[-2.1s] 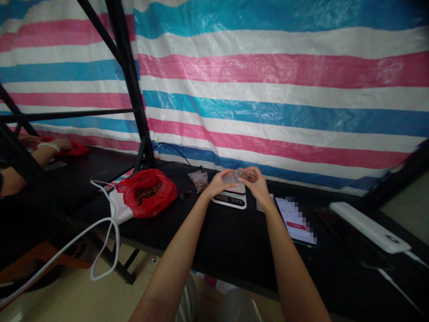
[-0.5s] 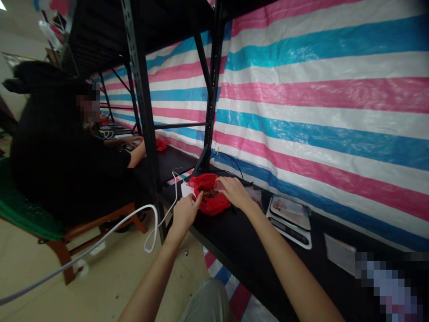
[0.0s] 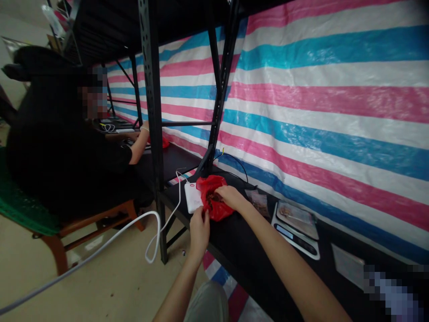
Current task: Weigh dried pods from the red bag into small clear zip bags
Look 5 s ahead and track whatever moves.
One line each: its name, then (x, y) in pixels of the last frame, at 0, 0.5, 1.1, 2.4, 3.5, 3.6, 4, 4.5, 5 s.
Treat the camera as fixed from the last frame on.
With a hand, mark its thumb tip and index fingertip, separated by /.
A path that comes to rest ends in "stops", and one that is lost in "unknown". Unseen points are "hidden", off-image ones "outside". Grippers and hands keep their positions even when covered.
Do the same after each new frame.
small clear plastic cup: (214, 196) (217, 197) (245, 190) (324, 217) (327, 216) (327, 215) (329, 217) (335, 220) (306, 214)
small clear zip bag: (296, 216) (296, 216) (296, 216) (305, 215) (308, 216) (309, 216) (309, 216) (307, 219) (297, 217)
left hand: (207, 210)/(210, 210) (212, 207)/(213, 202) (242, 206)/(240, 195) (319, 222)/(315, 209) (323, 224)/(322, 212) (322, 224)/(322, 211) (322, 224)/(322, 211) (317, 215)/(312, 200) (226, 190)/(227, 183)
right hand: (221, 196)/(216, 195) (221, 202)/(212, 196) (246, 194)/(247, 185) (323, 221)/(327, 211) (328, 219)/(321, 210) (328, 219)/(327, 207) (329, 219)/(331, 209) (338, 221)/(343, 215) (305, 215)/(313, 213)

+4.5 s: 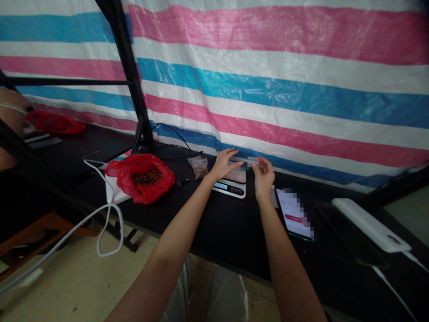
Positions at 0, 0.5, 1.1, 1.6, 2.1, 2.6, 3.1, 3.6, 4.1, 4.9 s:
small clear plastic cup: (253, 163) (232, 165) (147, 176) (150, 179) (146, 177) (162, 155) (256, 161) (251, 160) stops
left hand: (242, 163)/(239, 151) (146, 166)/(148, 158) (132, 175)/(131, 163) (131, 175)/(136, 169) (131, 165)/(130, 164) (104, 162)/(86, 150) (232, 174)/(232, 158) (241, 169)/(241, 157) (243, 168)/(243, 159) (240, 167)/(239, 154)
right hand: (254, 163)/(259, 157) (230, 167)/(237, 163) (150, 181)/(144, 171) (152, 183)/(144, 175) (150, 181)/(149, 171) (163, 159)/(163, 149) (257, 165)/(261, 159) (254, 164)/(255, 156) (252, 162)/(256, 157) (255, 161)/(258, 153)

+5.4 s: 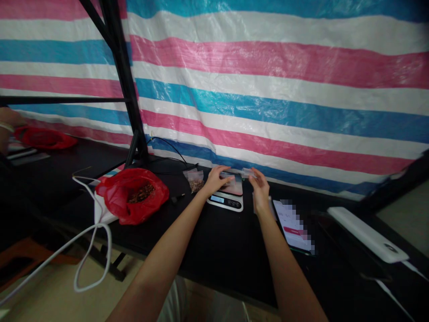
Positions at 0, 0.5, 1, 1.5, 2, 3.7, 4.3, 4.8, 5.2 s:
small clear plastic cup: (248, 174) (250, 173) (251, 175) (207, 177) (138, 191) (237, 173) (256, 186) stops
left hand: (233, 178)/(231, 168) (208, 164)/(208, 165) (210, 165)/(211, 165) (115, 209)/(118, 202) (126, 228)/(114, 215) (161, 219)/(142, 202) (196, 177)/(201, 168) (196, 179)/(202, 173) (203, 182)/(208, 178)
right hand: (250, 175)/(253, 169) (253, 177)/(256, 178) (254, 175)/(260, 167) (206, 182)/(208, 171) (141, 189)/(133, 186) (233, 176)/(237, 170) (223, 221)/(213, 210) unknown

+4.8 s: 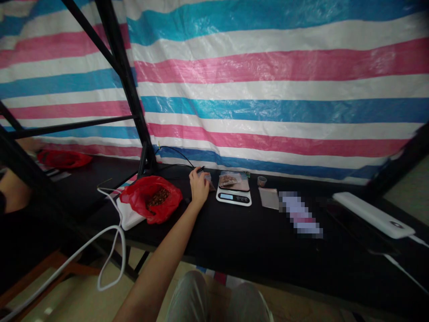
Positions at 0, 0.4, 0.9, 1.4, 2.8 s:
small clear plastic cup: (262, 181) (262, 181) (263, 181) (261, 175) (253, 167)
left hand: (206, 181)/(210, 174) (212, 182)/(217, 178) (242, 186)/(241, 172) (239, 179)/(238, 168) (242, 180)/(238, 167)

